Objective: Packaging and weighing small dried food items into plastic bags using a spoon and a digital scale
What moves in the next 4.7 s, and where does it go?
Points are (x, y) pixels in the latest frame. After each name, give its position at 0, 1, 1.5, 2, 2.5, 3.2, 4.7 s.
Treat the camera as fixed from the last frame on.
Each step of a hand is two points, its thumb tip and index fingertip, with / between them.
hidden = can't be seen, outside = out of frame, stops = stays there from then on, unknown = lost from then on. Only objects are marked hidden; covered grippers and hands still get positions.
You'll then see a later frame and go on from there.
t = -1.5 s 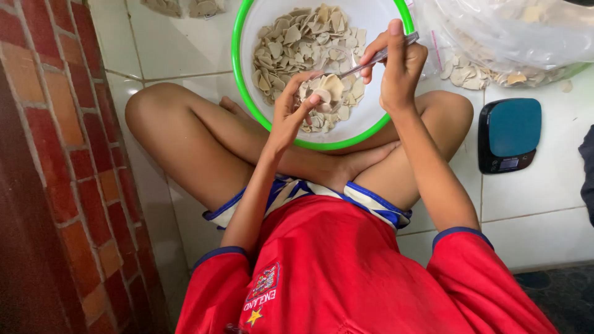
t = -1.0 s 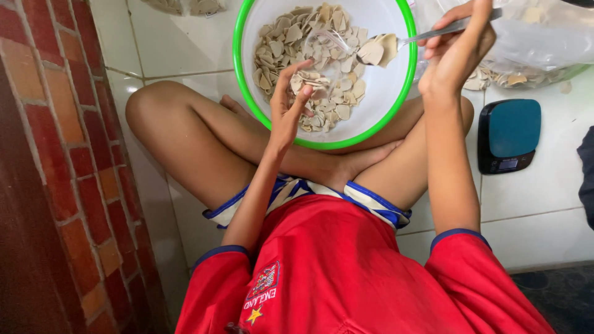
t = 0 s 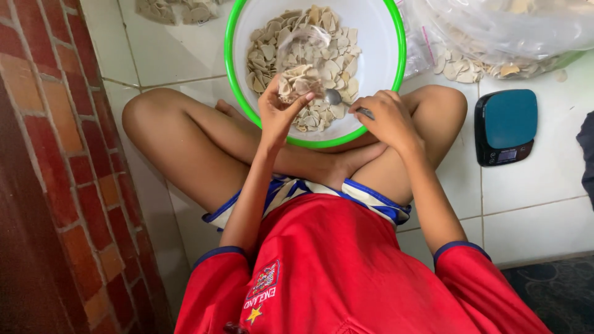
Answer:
small clear plastic bag of dried chips: (300, 76) (327, 83) (342, 90) (426, 107) (525, 133) (510, 128) (510, 128)
left hand: (316, 95)/(300, 75) (320, 97)/(324, 75) (347, 97)/(341, 80) (418, 118)/(438, 80) (408, 199)/(426, 192) (388, 163)/(399, 152) (362, 159)/(348, 187)
right hand: (356, 115)/(353, 110) (352, 82)/(352, 81) (372, 83)/(371, 83) (459, 114)/(460, 112) (564, 134)/(563, 134) (545, 177)/(545, 171) (513, 192)/(529, 182)

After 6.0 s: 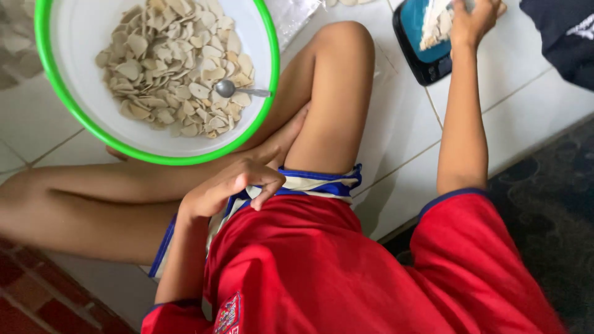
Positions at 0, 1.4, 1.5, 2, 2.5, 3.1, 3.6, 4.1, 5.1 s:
metal spoon: (240, 90) (201, 47) (206, 35) (207, 44) (219, 57) (207, 29) (187, 13) outside (200, 68)
small clear plastic bag of dried chips: (435, 22) (77, 110) (84, 105) (109, 105) (116, 102) (103, 104) (105, 103) (92, 102) (345, 27)
left hand: (244, 175)/(248, 203) (85, 123)/(44, 110) (94, 121)/(55, 106) (111, 123)/(86, 102) (122, 120)/(96, 102) (110, 120)/(80, 102) (117, 119)/(82, 100) (101, 120)/(77, 112) (253, 157)/(260, 133)
right hand: outside (178, 51)/(175, 52) (183, 38)/(185, 37) (186, 37)/(185, 40) (201, 47)/(205, 58) (179, 28)/(180, 36) unknown

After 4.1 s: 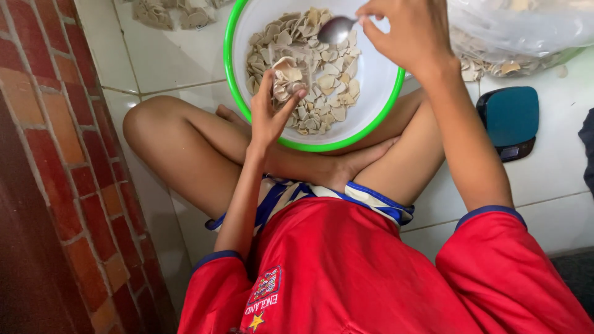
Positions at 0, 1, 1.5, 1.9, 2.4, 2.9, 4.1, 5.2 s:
metal spoon: (353, 21) (327, 80) stops
small clear plastic bag of dried chips: (290, 74) (491, 99) (518, 126) (512, 129) (512, 129) (512, 129) (517, 115) (310, 80)
left hand: (303, 90)/(287, 77) (394, 161)/(402, 146) (385, 169)/(391, 176) (384, 173)/(390, 178) (393, 170)/(398, 177) (396, 170)/(401, 177) (392, 164)/(400, 171) (331, 104)/(312, 89)
right hand: (362, 27)/(359, 24) (531, 90)/(527, 90) (548, 115)/(546, 115) unknown

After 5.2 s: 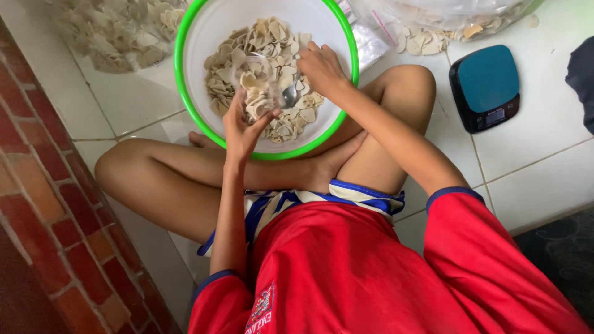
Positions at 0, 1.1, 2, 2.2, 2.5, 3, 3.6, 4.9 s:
metal spoon: (295, 84) (306, 44) (290, 48) (292, 50) (294, 48) (299, 50) (295, 48) (291, 44)
small clear plastic bag of dried chips: (258, 91) (266, 102) (270, 99) (269, 101) (268, 102) (269, 107) stops
left hand: (279, 109)/(259, 100) (281, 113)/(261, 99) (286, 117)/(262, 93) (283, 115)/(264, 93) (282, 116)/(263, 92) (283, 120)/(262, 93) stops
right hand: (316, 70)/(306, 73) (317, 21)/(317, 26) (287, 27)/(291, 35) (294, 15)/(296, 28) (301, 15)/(303, 24) (301, 13)/(304, 22) (295, 20)/(299, 33) (295, 10)/(296, 20)

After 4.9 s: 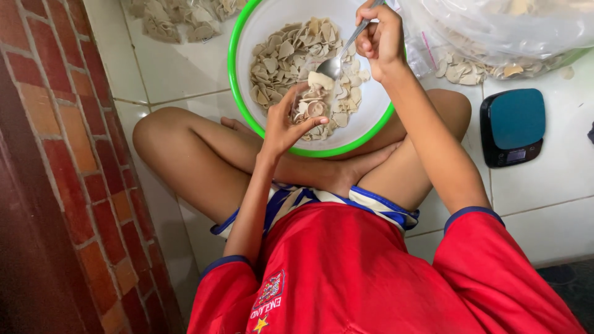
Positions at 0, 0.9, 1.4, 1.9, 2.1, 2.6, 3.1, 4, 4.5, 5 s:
metal spoon: (347, 45) (349, 45) (336, 52) (328, 59) (329, 56) (341, 51) (369, 44) (353, 70) (342, 78) (339, 74)
small clear plastic bag of dried chips: (313, 102) (311, 103) (309, 104) (309, 105) (309, 105) (307, 100) (306, 98) (310, 102) (308, 100) (298, 91)
left hand: (327, 120)/(311, 88) (327, 119)/(312, 86) (326, 122)/(307, 84) (329, 122)/(315, 85) (328, 122)/(311, 85) (325, 117)/(305, 83) (325, 116)/(307, 79) (328, 118)/(310, 83) (328, 120)/(309, 83) (317, 108)/(293, 76)
right hand: (365, 13)/(362, 24) (372, 7)/(366, 18) (349, 12)/(353, 25) (329, 36)/(331, 45) (332, 28)/(335, 37) (354, 13)/(356, 31) (400, 13)/(394, 25) (374, 53)/(369, 61) (351, 59)/(347, 74) (349, 57)/(347, 68)

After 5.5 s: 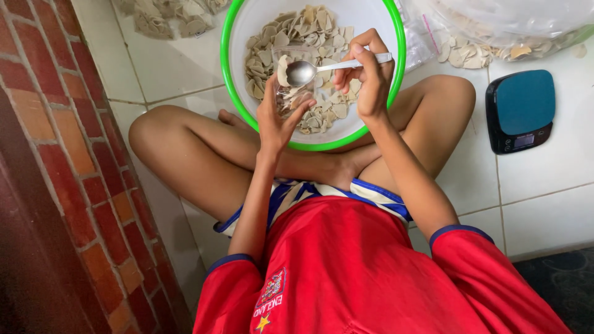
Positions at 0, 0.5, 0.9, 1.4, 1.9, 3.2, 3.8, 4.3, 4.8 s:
metal spoon: (338, 66) (334, 65) (354, 47) (347, 84) (332, 101) stops
small clear plastic bag of dried chips: (294, 91) (296, 91) (296, 86) (284, 85) (292, 86) (399, 101) (413, 99) (405, 101) (414, 105)
left hand: (314, 101)/(284, 71) (314, 101)/(291, 87) (314, 99)/(288, 63) (306, 96)/(281, 69) (301, 98)/(303, 88) (390, 104)/(377, 116) (416, 116)/(410, 99) (398, 108)/(405, 101) (408, 126)/(417, 94)
right hand: (355, 48)/(349, 58) (354, 50)/(353, 59) (385, 30)/(380, 45) (347, 84)/(344, 87) (350, 103)/(346, 90) (435, 98)/(437, 97) (424, 103)/(429, 104) (415, 112)/(417, 95) (422, 109)/(429, 94)

